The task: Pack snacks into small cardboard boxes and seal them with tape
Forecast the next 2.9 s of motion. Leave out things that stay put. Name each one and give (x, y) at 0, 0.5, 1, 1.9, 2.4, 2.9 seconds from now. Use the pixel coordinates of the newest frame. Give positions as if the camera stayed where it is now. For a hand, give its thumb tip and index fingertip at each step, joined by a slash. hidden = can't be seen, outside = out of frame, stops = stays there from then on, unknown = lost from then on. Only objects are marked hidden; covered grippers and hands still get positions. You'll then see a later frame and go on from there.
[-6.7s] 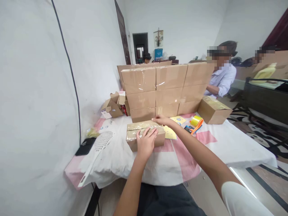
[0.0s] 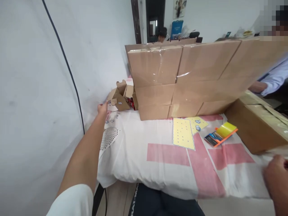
long cardboard box with notched flaps: hidden hidden (116, 120) (158, 166) (170, 158) (165, 159)
purple soft pack: hidden hidden hidden hidden (136, 143) (121, 138)

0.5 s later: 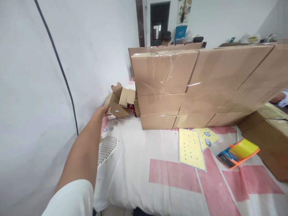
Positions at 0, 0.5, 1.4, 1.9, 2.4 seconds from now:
long cardboard box with notched flaps: hidden (115, 134) (164, 199) (178, 186) (173, 190)
purple soft pack: hidden hidden hidden (137, 162) (119, 165)

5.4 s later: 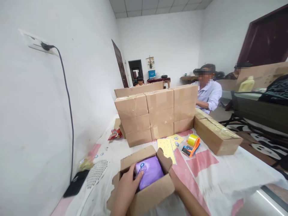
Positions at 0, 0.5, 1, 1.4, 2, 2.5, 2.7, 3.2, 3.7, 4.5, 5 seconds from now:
long cardboard box with notched flaps: hidden (144, 180) (144, 180) (143, 180) (144, 175) (144, 173) (145, 170) (145, 171) (146, 169) (150, 173) (148, 174)
left hand: (141, 170)/(139, 165) (141, 171)/(138, 166) (141, 172)/(141, 175) (132, 170)/(132, 169) (139, 197)/(124, 172) (133, 201)/(112, 170) (140, 190)/(107, 168) (126, 172)/(115, 165) (128, 175)/(122, 165) (131, 175)/(136, 158) (149, 177)/(145, 165)

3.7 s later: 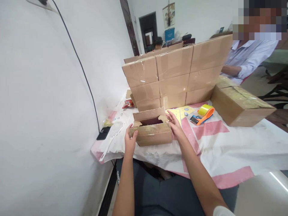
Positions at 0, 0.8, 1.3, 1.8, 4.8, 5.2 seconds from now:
orange tape dispenser with yellow roll: (202, 115) (202, 115) (202, 115) (202, 117) (203, 125) (202, 124)
left hand: (137, 130)/(132, 125) (139, 131)/(143, 120) (154, 134)/(152, 126) (156, 135)/(152, 125) (176, 138)/(174, 132) (174, 138)/(162, 123)
right hand: (166, 121)/(167, 111) (168, 122)/(167, 113) (186, 116)/(189, 111) (200, 112)/(200, 114) (206, 114)/(215, 118) (176, 133)/(176, 130)

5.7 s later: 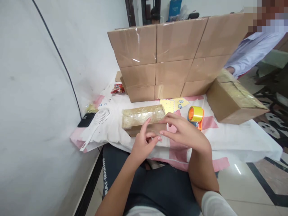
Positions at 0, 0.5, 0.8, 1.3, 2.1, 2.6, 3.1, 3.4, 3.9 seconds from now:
long cardboard box with notched flaps: (144, 120) (144, 120) (142, 120) (142, 120) (143, 120) (149, 124) outside (269, 141) (253, 121)
strip of clear tape: (159, 132) (168, 113) (155, 111) (153, 114) hidden hidden hidden hidden hidden
left hand: (160, 137)/(149, 118) (149, 131)/(148, 122) (150, 128)/(149, 117) (152, 129)/(154, 120) (156, 128)/(158, 122) (147, 132)/(149, 127) (151, 136)/(152, 130) stops
right hand: (161, 131)/(160, 127) (175, 112)/(176, 117) (156, 107)/(156, 111) (153, 111)/(154, 112) (161, 118)/(163, 100) (164, 140)/(171, 113) (278, 167)/outside (256, 152)/outside (240, 128)/outside

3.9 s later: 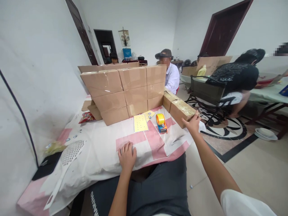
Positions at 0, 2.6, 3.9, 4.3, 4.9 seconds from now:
long cardboard box with notched flaps: (183, 113) (177, 108) stops
small open cardboard box: (91, 109) (65, 106) hidden hidden (114, 130)
red snack bag: (87, 117) hidden (55, 147) (101, 132) (113, 137)
left hand: (134, 148)/(134, 143) (55, 115)/(49, 117) (56, 140)/(50, 141) (89, 124)/(86, 124) (107, 134)/(111, 130)

